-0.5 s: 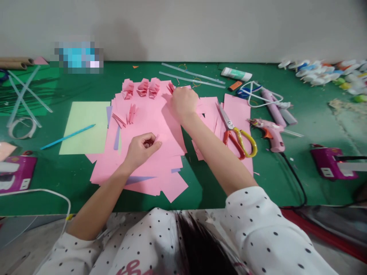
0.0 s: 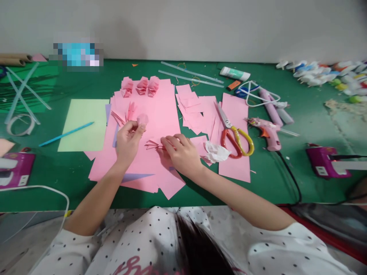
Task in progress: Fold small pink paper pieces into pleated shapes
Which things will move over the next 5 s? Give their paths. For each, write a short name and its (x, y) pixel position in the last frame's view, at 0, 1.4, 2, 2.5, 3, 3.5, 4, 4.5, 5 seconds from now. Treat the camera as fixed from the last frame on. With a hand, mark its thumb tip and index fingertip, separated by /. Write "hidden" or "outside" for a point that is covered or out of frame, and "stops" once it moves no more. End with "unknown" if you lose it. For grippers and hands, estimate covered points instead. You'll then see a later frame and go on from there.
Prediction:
pleated pink paper petal: (142, 120) (166, 88) stops
stack of folded pink paper pieces: (157, 146) (165, 142) (165, 142) (165, 142) (165, 142) (162, 137) (159, 139) (156, 139) (157, 143)
left hand: (144, 124)/(142, 131) (145, 131)/(145, 120) (144, 131)/(145, 120) (143, 130)/(145, 121) (148, 133)/(155, 130) (155, 141)/(158, 131) (162, 143)/(161, 131) (158, 143)/(161, 127) (162, 145)/(153, 137)
right hand: (162, 149)/(159, 142) (168, 87)/(170, 83) (168, 88)/(172, 87) (167, 87)/(175, 77) (175, 126)/(176, 113) (170, 138)/(170, 136) (177, 132)/(171, 127) (161, 143)/(153, 136) (163, 142)/(160, 142)

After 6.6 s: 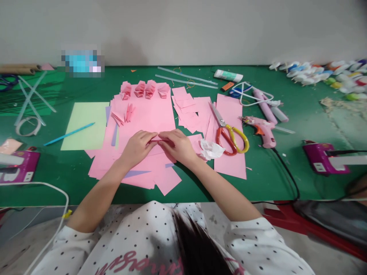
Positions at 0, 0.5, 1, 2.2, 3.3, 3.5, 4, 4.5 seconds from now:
stack of folded pink paper pieces: (156, 138) (156, 140) (160, 139) (165, 133) stops
left hand: (157, 142)/(158, 136) (160, 143)/(156, 126) (150, 130)/(153, 136) (155, 141)/(149, 144) (165, 146)/(156, 149) (163, 144)/(156, 148) (163, 145)/(162, 142) (163, 144)/(163, 143)
right hand: (160, 141)/(158, 138) (163, 139)/(160, 132) (166, 141)/(158, 136) (166, 144)/(157, 140) (167, 138)/(167, 137) (167, 140)/(170, 136) (163, 144)/(164, 144) (163, 143)/(167, 146)

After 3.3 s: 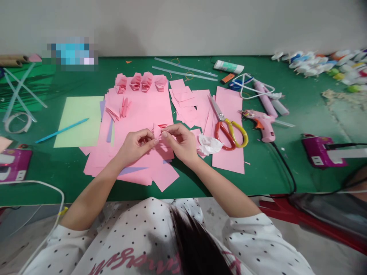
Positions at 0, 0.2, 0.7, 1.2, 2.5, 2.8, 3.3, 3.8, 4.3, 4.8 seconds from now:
left hand: (162, 142)/(153, 145) (160, 140)/(153, 144) (160, 141)/(158, 138) (160, 140)/(159, 139) (160, 142)/(152, 145) (161, 142)/(151, 147) (163, 142)/(150, 147) (160, 144)/(157, 148) stops
right hand: (163, 133)/(164, 133) (163, 135)/(166, 132) (160, 140)/(161, 140) (160, 139)/(164, 142) (162, 135)/(168, 144) (161, 136)/(167, 145) (161, 136)/(169, 145) (161, 135)/(168, 143) (160, 135)/(169, 145) (159, 137)/(168, 144)

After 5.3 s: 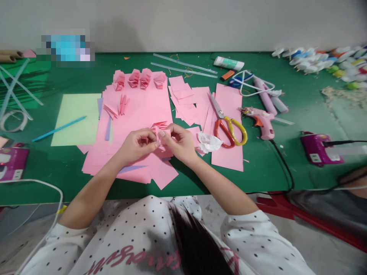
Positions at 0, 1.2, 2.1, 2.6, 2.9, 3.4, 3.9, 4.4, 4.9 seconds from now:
left hand: (159, 143)/(155, 147) (163, 142)/(156, 146) (160, 134)/(148, 142) (160, 134)/(146, 142) (163, 139)/(148, 145) (162, 146)/(151, 150) (160, 141)/(151, 146) (152, 130)/(155, 142) (155, 130)/(149, 140)
right hand: (160, 132)/(167, 141) (161, 131)/(170, 142) (162, 130)/(160, 138) (160, 132)/(160, 141) (158, 136)/(164, 144) (157, 140)/(166, 150) (160, 132)/(170, 143) (162, 130)/(165, 137) (153, 143)/(153, 141)

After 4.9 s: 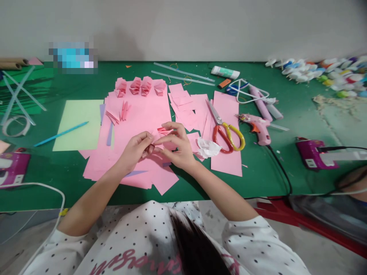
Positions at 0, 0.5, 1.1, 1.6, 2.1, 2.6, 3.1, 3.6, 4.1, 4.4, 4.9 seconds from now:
left hand: (156, 136)/(150, 145) (159, 142)/(152, 150) (161, 145)/(155, 149) (160, 144)/(155, 150) (163, 143)/(155, 149) (163, 144)/(154, 149) (165, 144)/(157, 150) (162, 140)/(158, 150) (161, 140)/(156, 147) (162, 141)/(155, 148) (161, 140)/(160, 149)
right hand: (155, 148)/(155, 146) (159, 142)/(162, 141) (162, 139)/(166, 140) (161, 141)/(166, 141) (162, 139)/(164, 143) (163, 138)/(166, 145) (162, 139)/(166, 144) (163, 138)/(163, 142) (161, 140)/(161, 143) (160, 143)/(162, 146) (164, 135)/(164, 141)

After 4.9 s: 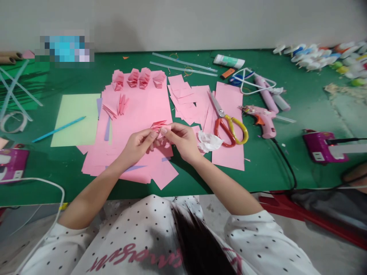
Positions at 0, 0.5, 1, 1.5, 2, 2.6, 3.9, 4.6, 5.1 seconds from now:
left hand: (158, 134)/(159, 143) (163, 140)/(159, 147) (164, 142)/(160, 146) (163, 144)/(158, 149) (160, 142)/(155, 148) (159, 137)/(151, 145) (160, 136)/(152, 143) (161, 140)/(152, 148) (159, 140)/(154, 146)
right hand: (161, 129)/(163, 135) (161, 131)/(163, 139) (160, 133)/(163, 139) (158, 133)/(163, 141) (157, 136)/(164, 145) (162, 129)/(168, 140) (160, 133)/(166, 141) (162, 131)/(167, 141) (163, 130)/(167, 141)

